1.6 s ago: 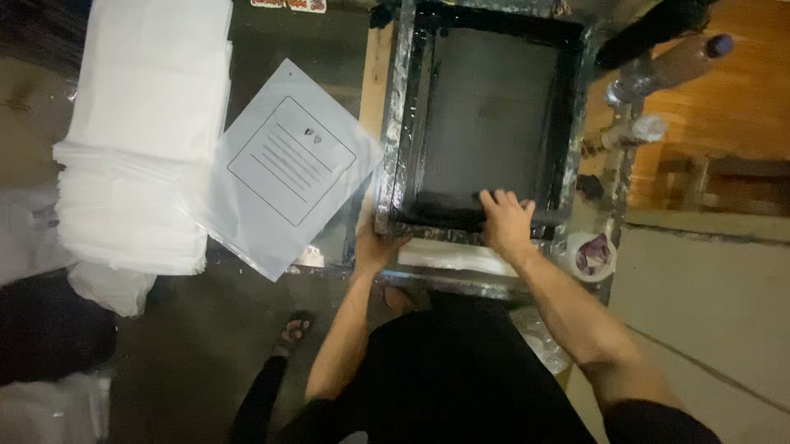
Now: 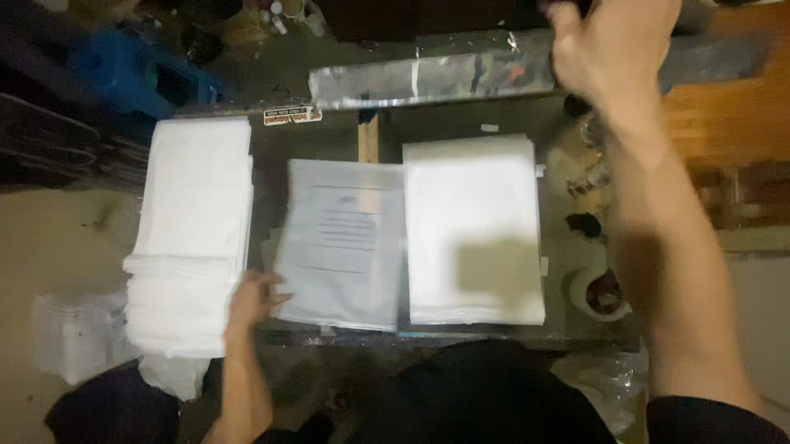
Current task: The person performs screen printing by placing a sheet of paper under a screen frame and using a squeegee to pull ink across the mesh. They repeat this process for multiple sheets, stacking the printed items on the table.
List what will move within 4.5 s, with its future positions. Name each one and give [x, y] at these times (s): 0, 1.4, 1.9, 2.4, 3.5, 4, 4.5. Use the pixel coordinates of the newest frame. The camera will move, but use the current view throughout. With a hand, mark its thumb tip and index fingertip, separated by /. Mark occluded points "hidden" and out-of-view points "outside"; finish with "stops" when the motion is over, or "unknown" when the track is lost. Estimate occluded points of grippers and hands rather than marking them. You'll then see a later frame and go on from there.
ink-stained screen printing frame: hidden [472, 185] [491, 88] [496, 123] [466, 193] [507, 119] [481, 155]
dark squeegee: hidden [485, 237] [502, 168] [526, 65] [473, 254] [545, 55] [506, 159]
translucent printing sheet: [473, 232] [473, 232] [470, 221] [287, 230] [275, 232] [275, 232] hidden
translucent printing sheet: hidden hidden hidden [455, 248] [455, 248] [466, 240] [345, 239]
left hand: [290, 297]/[281, 286] [382, 272]/[362, 258] [445, 265]/[437, 261] [319, 284]/[305, 264] [401, 299]/[379, 292] [424, 290]/[411, 282] [290, 292]/[282, 282]

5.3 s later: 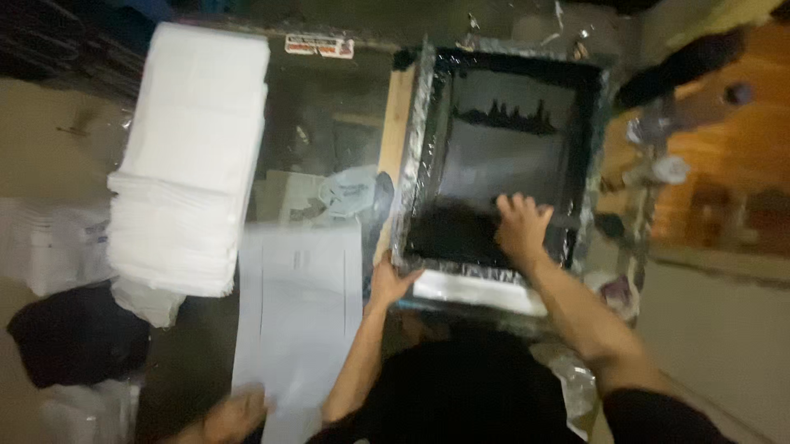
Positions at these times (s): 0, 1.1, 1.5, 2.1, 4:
ink-stained screen printing frame: [504, 163] [560, 62] [594, 2] hidden hidden
translucent printing sheet: [475, 292] [475, 292] [498, 213] [322, 196] [281, 365]
translucent printing sheet: hidden hidden hidden [494, 218] [508, 236]
left hand: [421, 268]/[394, 253] [456, 266]/[448, 256] [443, 261]/[435, 251] [277, 254]/[268, 229] [448, 217]/[410, 211]

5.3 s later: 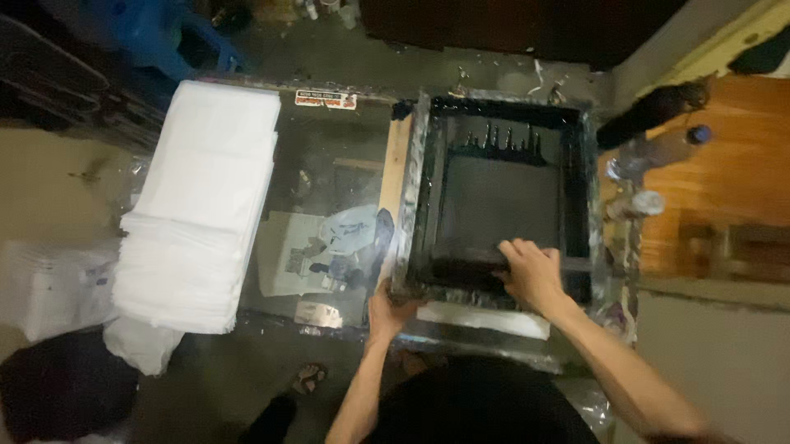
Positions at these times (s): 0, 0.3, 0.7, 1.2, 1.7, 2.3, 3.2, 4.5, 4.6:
ink-stained screen printing frame: [500, 201] [544, 188] [543, 188] [542, 188] [494, 189] [512, 190] hidden [575, 114] [573, 100]
dark squeegee: [512, 260] [594, 172] [579, 181] [562, 192] [510, 256] [523, 251] hidden [665, 78] [674, 62]
translucent printing sheet: [484, 321] [484, 321] [531, 224] [349, 357] [349, 357] hidden hidden hidden hidden
translucent printing sheet: hidden hidden hidden [488, 304] [488, 304] [488, 304] [347, 222] [363, 189] [363, 189]
left hand: [426, 295]/[395, 280] [438, 283]/[431, 252] [416, 274]/[409, 271] [389, 276]/[383, 261] [420, 290]/[393, 274] [416, 276]/[396, 269] [295, 272]/[287, 250] [476, 233]/[474, 218] [476, 217]/[471, 202]
right hand: [505, 275]/[507, 244] [596, 199]/[617, 165] unknown

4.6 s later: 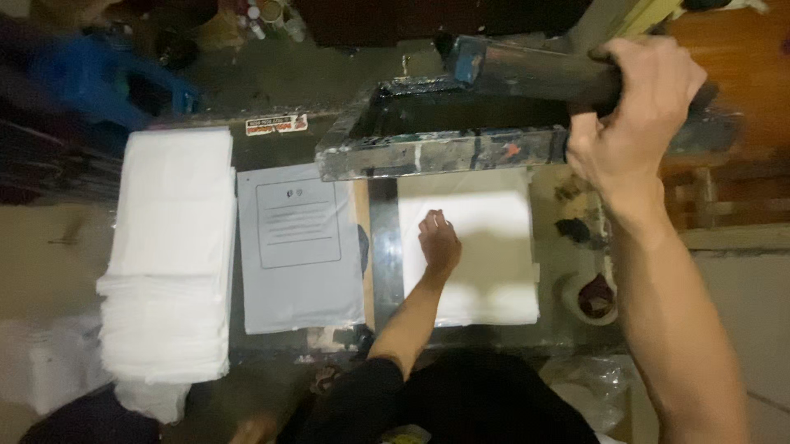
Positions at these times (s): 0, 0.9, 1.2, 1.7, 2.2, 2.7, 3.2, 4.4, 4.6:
ink-stained screen printing frame: [488, 126] [478, 92] [483, 94] [485, 92] [495, 119] [464, 208] [459, 191] [503, 129] [520, 106]
dark squeegee: [574, 76] [575, 35] [565, 37] [569, 27] [574, 47] [508, 260] [475, 180] hidden hidden
translucent printing sheet: [472, 244] [472, 250] [472, 253] [472, 251] [472, 234] [473, 314] [473, 314] [468, 232] [363, 286]
left hand: [449, 225]/[441, 211] [434, 189]/[426, 184] [448, 193]/[425, 182] [451, 188]/[425, 178] [446, 174]/[416, 150] [413, 315]/[383, 300] [402, 297]/[381, 294] [428, 302]/[416, 300] [295, 329]/[296, 329]
right hand: [584, 99]/[602, 58] [583, 60]/[600, 17] [587, 59]/[603, 12] [584, 56]/[599, 5] [574, 85]/[597, 21] [498, 277]/[497, 248] [478, 201]/[470, 178] unknown

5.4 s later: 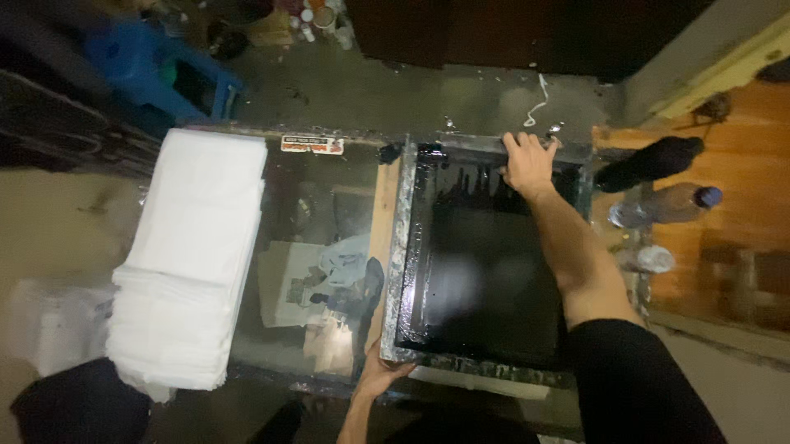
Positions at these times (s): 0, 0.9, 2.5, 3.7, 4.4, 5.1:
ink-stained screen printing frame: [488, 257] [478, 242] [531, 169] [480, 249] [531, 281] hidden
dark squeegee: [512, 150] [499, 299] hidden [497, 207] [599, 248] hidden
translucent printing sheet: [481, 384] [481, 384] [356, 296] [301, 268] stops
translucent printing sheet: hidden hidden [452, 394] [452, 394] [452, 394] [393, 278]
left hand: [419, 367]/[406, 337] [407, 356]/[385, 338] [299, 346]/[299, 339] [409, 357]/[382, 344] [420, 354]/[412, 325] [324, 318]/[328, 299]
right hand: [503, 170]/[508, 142] [495, 302]/[491, 286] [625, 122]/[672, 120] [489, 230]/[491, 207] [589, 278]/[615, 234] unknown

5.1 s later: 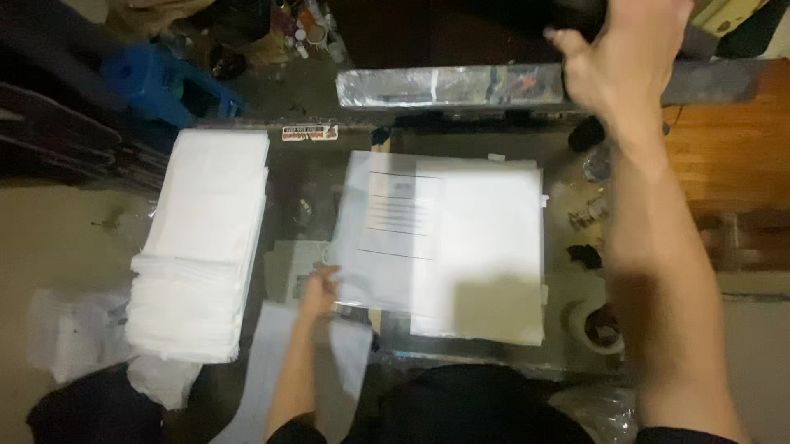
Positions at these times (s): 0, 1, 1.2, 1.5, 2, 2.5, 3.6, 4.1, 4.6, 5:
ink-stained screen printing frame: hidden [462, 202] [455, 206] [470, 219] [492, 174] [511, 78] [452, 189] [463, 206] [489, 124] [497, 42]
dark squeegee: hidden [489, 176] [491, 149] [485, 268] [531, 152] [586, 5] [481, 153] [503, 282] [543, 54] outside
translucent printing sheet: [397, 232] [284, 391] hidden hidden hidden hidden hidden hidden hidden hidden
translucent printing sheet: [481, 250] [481, 250] [481, 250] [481, 250] [481, 250] [405, 271] [306, 262] stops
translucent printing sheet: hidden hidden hidden hidden hidden [465, 318] [465, 318] [465, 318] [471, 251] [452, 244]
left hand: [336, 285]/[339, 269] [399, 297]/[369, 274] [398, 290]/[372, 265] [405, 315]/[385, 303] [426, 287]/[411, 259] [351, 299]/[343, 289] [393, 280]/[359, 265] [398, 295]/[378, 284] [431, 296]/[422, 297] [400, 297]/[396, 288]

